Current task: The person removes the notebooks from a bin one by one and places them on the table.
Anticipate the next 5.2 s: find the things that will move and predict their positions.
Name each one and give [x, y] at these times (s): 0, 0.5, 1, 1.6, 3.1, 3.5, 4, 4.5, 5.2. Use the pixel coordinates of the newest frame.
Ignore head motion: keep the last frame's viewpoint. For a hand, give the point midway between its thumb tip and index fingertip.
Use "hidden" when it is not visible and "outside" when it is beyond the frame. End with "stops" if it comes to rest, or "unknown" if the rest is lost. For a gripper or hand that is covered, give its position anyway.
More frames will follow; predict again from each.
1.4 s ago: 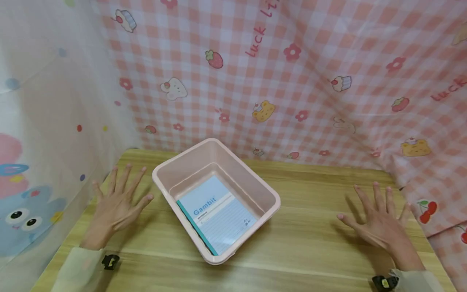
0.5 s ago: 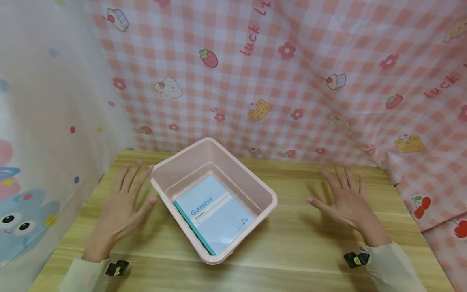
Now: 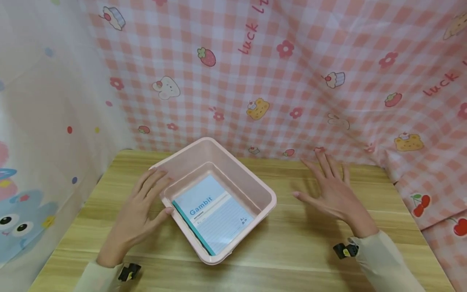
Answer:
left hand: [174, 191] [184, 203] [182, 207] stops
right hand: [295, 174] [276, 169] [256, 167] [230, 165] [183, 176] [181, 187] [185, 197] [189, 203] [185, 198]

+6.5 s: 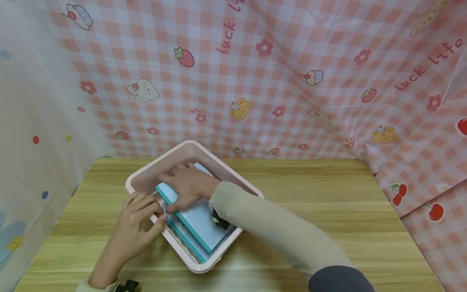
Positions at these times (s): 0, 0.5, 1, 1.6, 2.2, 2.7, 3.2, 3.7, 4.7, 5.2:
light blue Gambit notebook: [200, 205] [197, 197] [195, 190] [202, 172] [231, 153] [269, 151] [285, 161] [292, 173] [291, 188] [292, 188]
right hand: [165, 193] [163, 181] [160, 173] [165, 153] [195, 124] [237, 122] [257, 134] [266, 146] [266, 163] [265, 164]

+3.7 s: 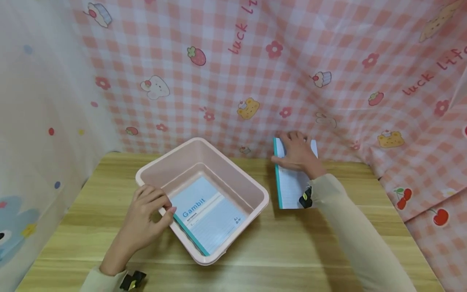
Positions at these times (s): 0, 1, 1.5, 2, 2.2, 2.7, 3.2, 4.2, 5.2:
light blue Gambit notebook: [298, 173] [296, 188] stops
right hand: [272, 146] [271, 164] [270, 164] [266, 162] [264, 161] [258, 154] [244, 149] [198, 150] [180, 174]

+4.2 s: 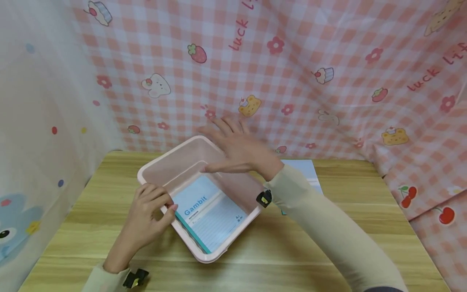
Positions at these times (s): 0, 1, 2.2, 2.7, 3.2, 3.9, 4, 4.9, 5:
light blue Gambit notebook: [206, 213] [206, 213] [206, 213] [205, 213] [206, 211] [207, 210] [207, 210] [206, 196] [206, 195]
right hand: [200, 148] [181, 172] [177, 200] [180, 205] [179, 201] [179, 199] [179, 199] [174, 183] [174, 182]

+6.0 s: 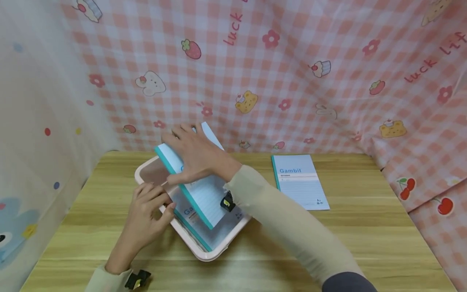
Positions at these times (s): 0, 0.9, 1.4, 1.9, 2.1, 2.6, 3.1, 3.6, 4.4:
light blue Gambit notebook: [201, 174] [215, 150] [248, 141] [280, 141] [291, 141] [321, 152] [341, 169] [351, 178] [347, 183]
right hand: [168, 161] [182, 132] [213, 119] [247, 116] [261, 118] [289, 127] [307, 143] [318, 152] [312, 159]

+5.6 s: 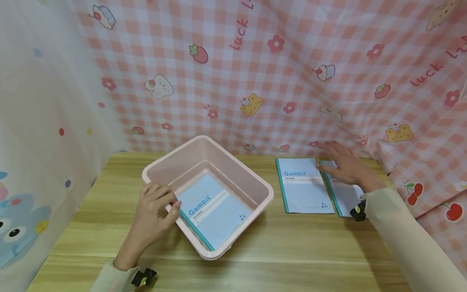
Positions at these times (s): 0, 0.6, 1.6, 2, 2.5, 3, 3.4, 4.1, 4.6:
right hand: [312, 156] [298, 152] [267, 139] [248, 136] [223, 139] [197, 147] [185, 159] [182, 178] [178, 185]

